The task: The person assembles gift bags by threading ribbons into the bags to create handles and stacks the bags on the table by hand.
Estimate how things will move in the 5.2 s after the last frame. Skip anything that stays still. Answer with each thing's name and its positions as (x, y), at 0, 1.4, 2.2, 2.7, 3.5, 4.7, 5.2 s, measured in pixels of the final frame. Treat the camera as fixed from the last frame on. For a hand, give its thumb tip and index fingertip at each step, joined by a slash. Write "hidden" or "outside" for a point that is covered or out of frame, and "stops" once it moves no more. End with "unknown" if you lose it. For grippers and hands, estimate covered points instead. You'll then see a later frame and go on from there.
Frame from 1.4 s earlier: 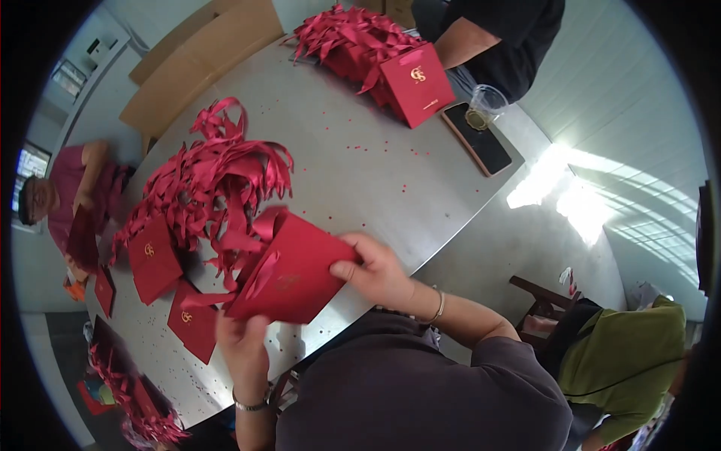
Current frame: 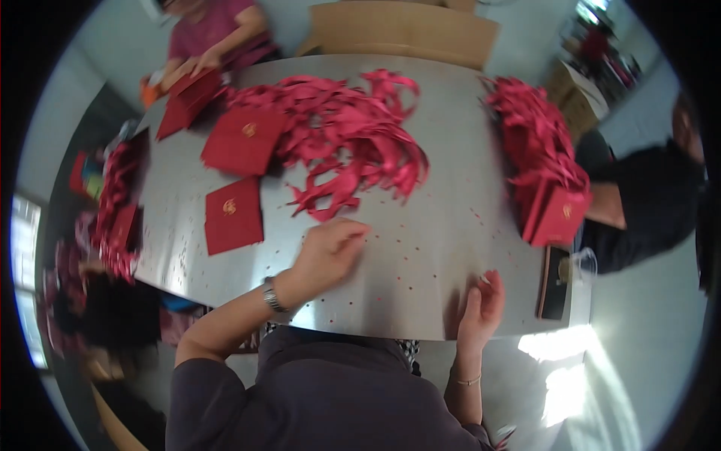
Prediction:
red gift bag with gold logo: (234, 214) (281, 275) (284, 278) (284, 279) (288, 277) (298, 313) (292, 303)
pink satin ribbon: hidden hidden (310, 226) (315, 226) (312, 222) (292, 264) (297, 262)
left hand: (356, 241)/(362, 231) (273, 253)/(271, 238) (291, 249)/(294, 238) (289, 248)/(293, 238) (288, 245)/(293, 234) (266, 253)/(265, 254) (263, 287)/(263, 270)
right hand: (473, 290)/(489, 270) (383, 105)/(381, 99) (298, 251)/(305, 250) (296, 243)/(304, 245) (299, 243)/(304, 242) (306, 283)/(316, 268) (302, 274)/(311, 257)

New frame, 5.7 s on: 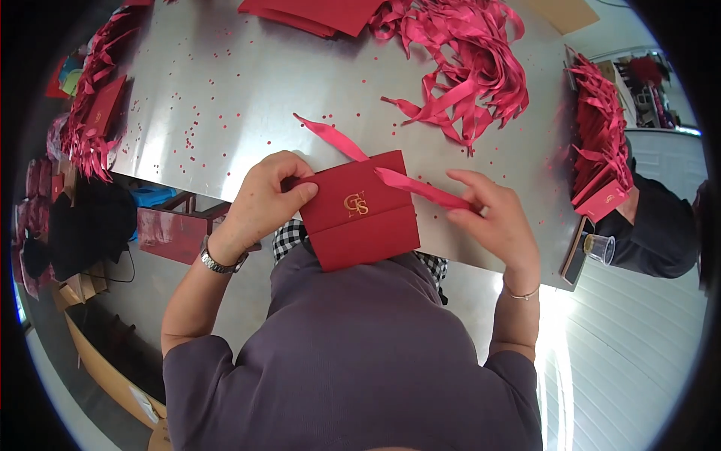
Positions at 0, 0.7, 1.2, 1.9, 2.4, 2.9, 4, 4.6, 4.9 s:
red gift bag with gold logo: (359, 211) (363, 210) (362, 211) (353, 210) (354, 208) (353, 210) (350, 212) stops
pink satin ribbon: (400, 180) (408, 182) (411, 191) (379, 158) (381, 156) (371, 145) (365, 143) (363, 154) (369, 157)
left hand: (310, 188)/(304, 184) (319, 187)/(317, 181) (320, 188)/(317, 181) (317, 193)/(323, 184) (318, 192)/(325, 177) (316, 187)/(321, 174) (313, 191)/(320, 179) (309, 175)/(316, 177) (309, 187)/(319, 185)
right hand: (449, 215)/(450, 174) (487, 280)/(483, 211) (469, 226)/(467, 224) (342, 195)/(352, 199) (335, 192)/(352, 202) (335, 188)/(347, 197) (334, 186)/(345, 194) (318, 196)/(336, 203) (319, 196)/(338, 207)

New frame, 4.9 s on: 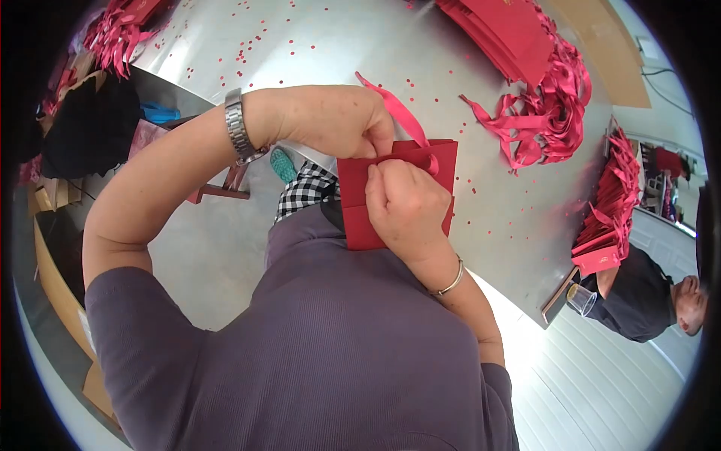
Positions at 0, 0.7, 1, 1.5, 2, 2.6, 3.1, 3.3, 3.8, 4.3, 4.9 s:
red gift bag with gold logo: (392, 195) (395, 192) (390, 191) (391, 187) (402, 182) (402, 160) (387, 159) (389, 169) (387, 180) (389, 190) (388, 193)
pink satin ribbon: (427, 150) (390, 217) (393, 156) (393, 150) (407, 139) (389, 57) (429, 91) (429, 98) (426, 110) (429, 118) (436, 122)
pink satin ribbon: hidden hidden hidden hidden (529, 134) (527, 161) (491, 166) (496, 161) (496, 154) (475, 133) (479, 135)
left hand: (364, 157)/(372, 159) (358, 145)/(361, 145) (357, 68)/(357, 67) (359, 52)/(363, 36) (397, 141)/(392, 128) (372, 103)/(393, 72) (404, 122)/(406, 96) (407, 136)/(405, 113) (400, 145)/(405, 128) (399, 150)/(409, 134) (402, 139)/(418, 140)
right hand: (370, 169)/(387, 188) (393, 226)/(436, 187) (391, 227)/(441, 176) (396, 224)/(427, 176) (471, 114)/(477, 107) (464, 177)/(471, 175) (423, 172)/(429, 170) (429, 155)/(434, 151) (421, 148)/(426, 142) (422, 151)/(425, 149) (416, 156)/(429, 145)

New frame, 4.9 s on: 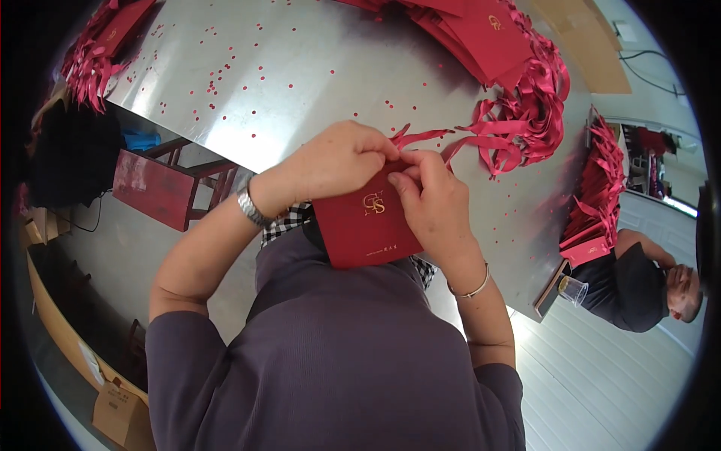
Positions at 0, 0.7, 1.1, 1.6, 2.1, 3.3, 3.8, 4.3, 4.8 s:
red gift bag with gold logo: (370, 214) (370, 209) (370, 209) (383, 204) (369, 210) (371, 203) (392, 195) (384, 203) (380, 204)
pink satin ribbon: (412, 138) (411, 134) (411, 137) (419, 134) (419, 144) (427, 145) (445, 139) (427, 142) (432, 137)
pink satin ribbon: (456, 148) (407, 183) (410, 185) (438, 202) (473, 218) (396, 135) (416, 135) (415, 169) (407, 144)
left hand: (379, 159)/(395, 158) (340, 125)/(346, 122) (317, 119)/(323, 103) (342, 176)/(342, 159) (329, 176)/(333, 163) (331, 167)/(337, 158) (356, 159)/(356, 151) (340, 179)/(352, 170) (345, 173)/(364, 162)
right hand: (395, 175)/(406, 163) (382, 194)/(413, 152) (390, 194)/(412, 160) (473, 267)/(479, 224) (492, 271)/(503, 226) (372, 190)/(374, 179) (383, 192)/(389, 183) (369, 185)/(374, 182) (367, 177)/(379, 175)

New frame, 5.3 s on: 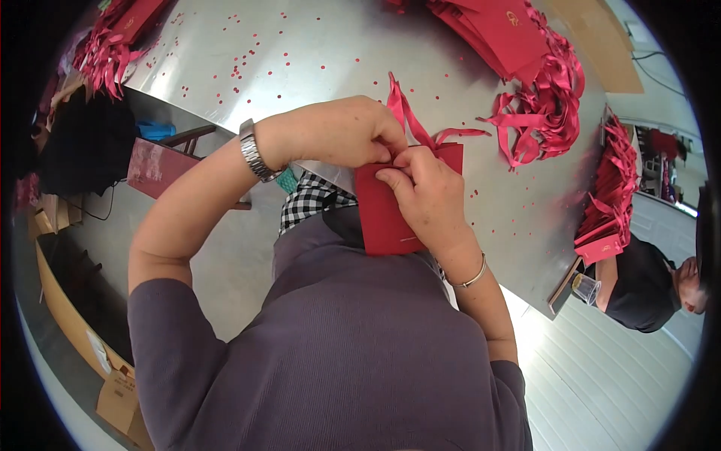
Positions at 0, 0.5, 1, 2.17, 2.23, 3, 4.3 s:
red gift bag with gold logo: (404, 200) (413, 190) (404, 187) (419, 207) (420, 209) (430, 205) (600, 254)
pink satin ribbon: (449, 133) (451, 125) (452, 121) (402, 113) (403, 114) (427, 121) hidden
pink satin ribbon: (420, 134) (440, 167) (399, 153) (408, 163) (408, 165) (423, 166) (610, 245)
left hand: (382, 158)/(394, 156) (371, 151)/(377, 149) (328, 57)/(326, 57) (376, 161)/(373, 158) (380, 163)/(377, 160) (384, 156)/(382, 154) (600, 237)/(610, 224)
right hand: (378, 172)/(401, 165) (393, 213)/(414, 175) (406, 221)/(459, 173) (436, 156)/(450, 144) (432, 148)/(444, 148) (479, 137)/(491, 126) (539, 260)/(555, 258)

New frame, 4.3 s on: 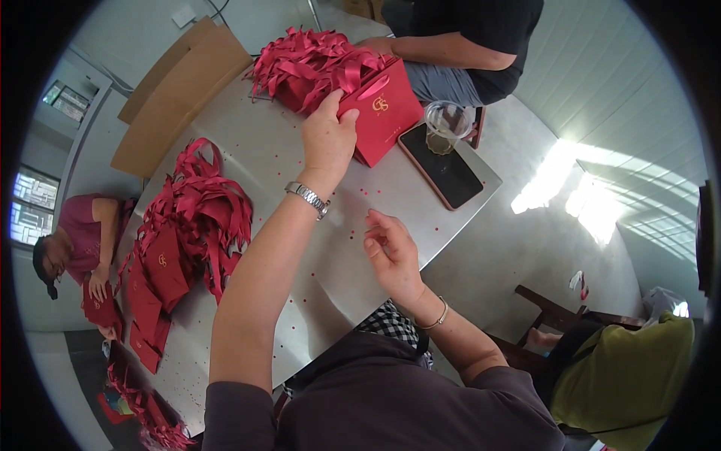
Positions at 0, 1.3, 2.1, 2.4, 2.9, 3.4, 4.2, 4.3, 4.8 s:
red gift bag with gold logo: (381, 113) (327, 154) stops
left hand: (356, 115)/(339, 95) outside (149, 305)/(142, 309) (147, 313)/(149, 321) (146, 316)/(151, 327) (183, 317)/(164, 313) (177, 294)/(176, 291) (175, 290)/(175, 287) (173, 263)/(172, 260)
right hand: (367, 242)/(369, 214) (323, 267)/(309, 241) (199, 261)/(190, 238) (166, 312)/(144, 299) (181, 310)/(154, 302) (199, 273)/(162, 267) (177, 256)/(152, 259) (177, 255)/(152, 257) (179, 249)/(148, 255)

